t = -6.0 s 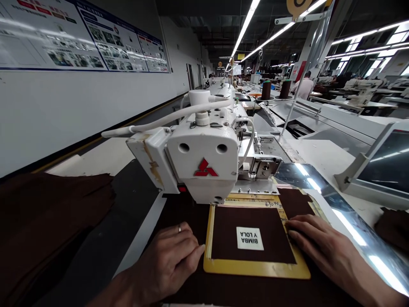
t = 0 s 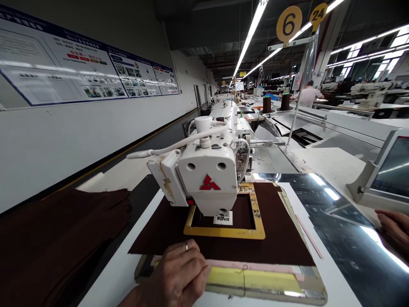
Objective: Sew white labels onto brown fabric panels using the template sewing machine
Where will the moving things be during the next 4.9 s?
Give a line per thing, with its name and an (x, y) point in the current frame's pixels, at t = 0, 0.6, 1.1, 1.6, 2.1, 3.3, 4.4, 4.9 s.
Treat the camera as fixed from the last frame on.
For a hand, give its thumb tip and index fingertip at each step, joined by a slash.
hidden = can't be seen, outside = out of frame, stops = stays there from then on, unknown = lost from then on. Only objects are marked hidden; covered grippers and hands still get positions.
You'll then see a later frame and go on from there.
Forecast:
brown fabric panel with white label: (220, 229) (221, 230) (223, 227) (223, 231) (235, 261) outside outside outside
left hand: (202, 268)/(202, 283) (215, 284)/(231, 265) (220, 276)/(234, 256) (227, 262)/(236, 263) (223, 286)/(223, 303) outside outside/(175, 302) outside

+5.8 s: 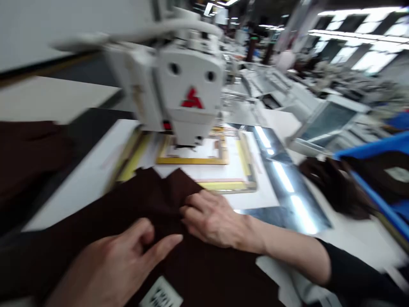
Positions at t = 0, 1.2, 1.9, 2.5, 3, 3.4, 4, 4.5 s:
brown fabric panel with white label: (176, 252) (174, 258) (156, 254) (152, 262) (159, 267) (161, 262) (164, 257) (162, 258)
small black thread snips: hidden (226, 225) (158, 247) (156, 227) (159, 223) (161, 258) (156, 261) (150, 261)
right hand: (192, 222)/(189, 215) (223, 241)/(225, 230) (162, 249)/(172, 255) (146, 241)/(154, 234) (157, 229)/(157, 215) (161, 264)/(170, 260) (158, 264)/(168, 265) (154, 263)/(166, 268)

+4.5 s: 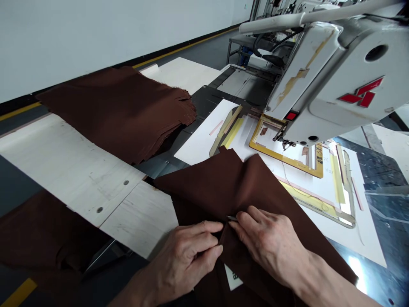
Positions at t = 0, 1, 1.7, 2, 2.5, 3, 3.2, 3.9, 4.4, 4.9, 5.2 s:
brown fabric panel with white label: (243, 223) (245, 235) (246, 230) (244, 230) (244, 227) (244, 229) (244, 230) (244, 230) (241, 240) (242, 247) (242, 233)
small black thread snips: (233, 219) (239, 208) (230, 238) (228, 238) (226, 238) (227, 240) (227, 241) (224, 240) (237, 224) (233, 195) (220, 246)
left hand: (216, 244)/(212, 261) (211, 250)/(195, 272) (209, 254)/(220, 241) (210, 256)/(220, 256) (219, 251)/(206, 270) (219, 251)/(210, 271) (220, 252)/(209, 272) (218, 251)/(206, 271) (221, 258)/(203, 277) (200, 260)/(169, 277) (204, 260)/(205, 268)
right hand: (238, 223)/(244, 233) (237, 215)/(242, 210) (243, 246)/(243, 253) (239, 245)/(239, 251) (237, 249)/(232, 242) (238, 251)/(232, 241) (238, 252)/(232, 242) (234, 250)/(229, 241) (231, 233)/(234, 236) (232, 199)/(238, 196) (226, 250)/(227, 246)

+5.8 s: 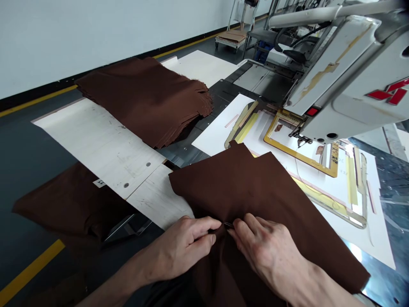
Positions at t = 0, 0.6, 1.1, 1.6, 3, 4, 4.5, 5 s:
brown fabric panel with white label: (252, 216) (250, 217) (250, 226) (246, 226) (251, 228) (249, 222) (249, 223) (250, 230)
small black thread snips: (229, 225) (223, 226) (231, 195) (227, 208) (227, 222) (217, 234) (217, 235) (230, 218)
left hand: (216, 237)/(222, 238) (215, 237)/(198, 247) (223, 230)/(196, 240) (210, 242)/(208, 251) (212, 241)/(211, 253) (209, 238)/(204, 253) (210, 240)/(204, 255) (214, 240)/(208, 254)
right hand: (239, 231)/(238, 237) (228, 233)/(234, 240) (229, 202)/(232, 197) (231, 218)/(234, 219) (231, 228)/(238, 232) (233, 240)/(233, 248) (239, 246)/(232, 250) (229, 227)/(236, 226)

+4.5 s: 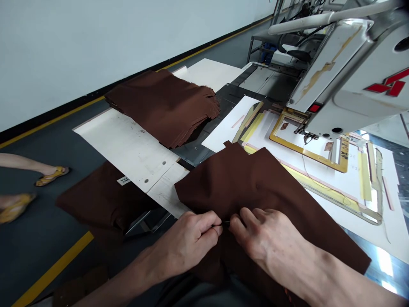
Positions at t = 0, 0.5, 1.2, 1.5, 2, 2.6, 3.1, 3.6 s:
brown fabric panel with white label: (256, 213) (256, 218) (254, 224) (254, 221) (257, 222) (255, 227) (257, 226) (255, 222)
small black thread snips: (226, 223) (237, 207) (239, 202) (225, 221) (227, 225) (234, 186) (239, 189) (223, 215)
left hand: (220, 227)/(215, 240) (223, 227)/(218, 239) (216, 227)/(214, 238) (216, 229)/(214, 238) (218, 233)/(214, 245) (221, 222)/(213, 235) (212, 220)/(212, 230) (211, 218)/(214, 224)
right hand: (247, 234)/(240, 237) (237, 214)/(243, 215) (242, 209)/(251, 211) (239, 230)/(242, 238) (248, 240)/(241, 242) (232, 191)/(234, 181) (238, 196)/(242, 194) (231, 220)/(236, 227)

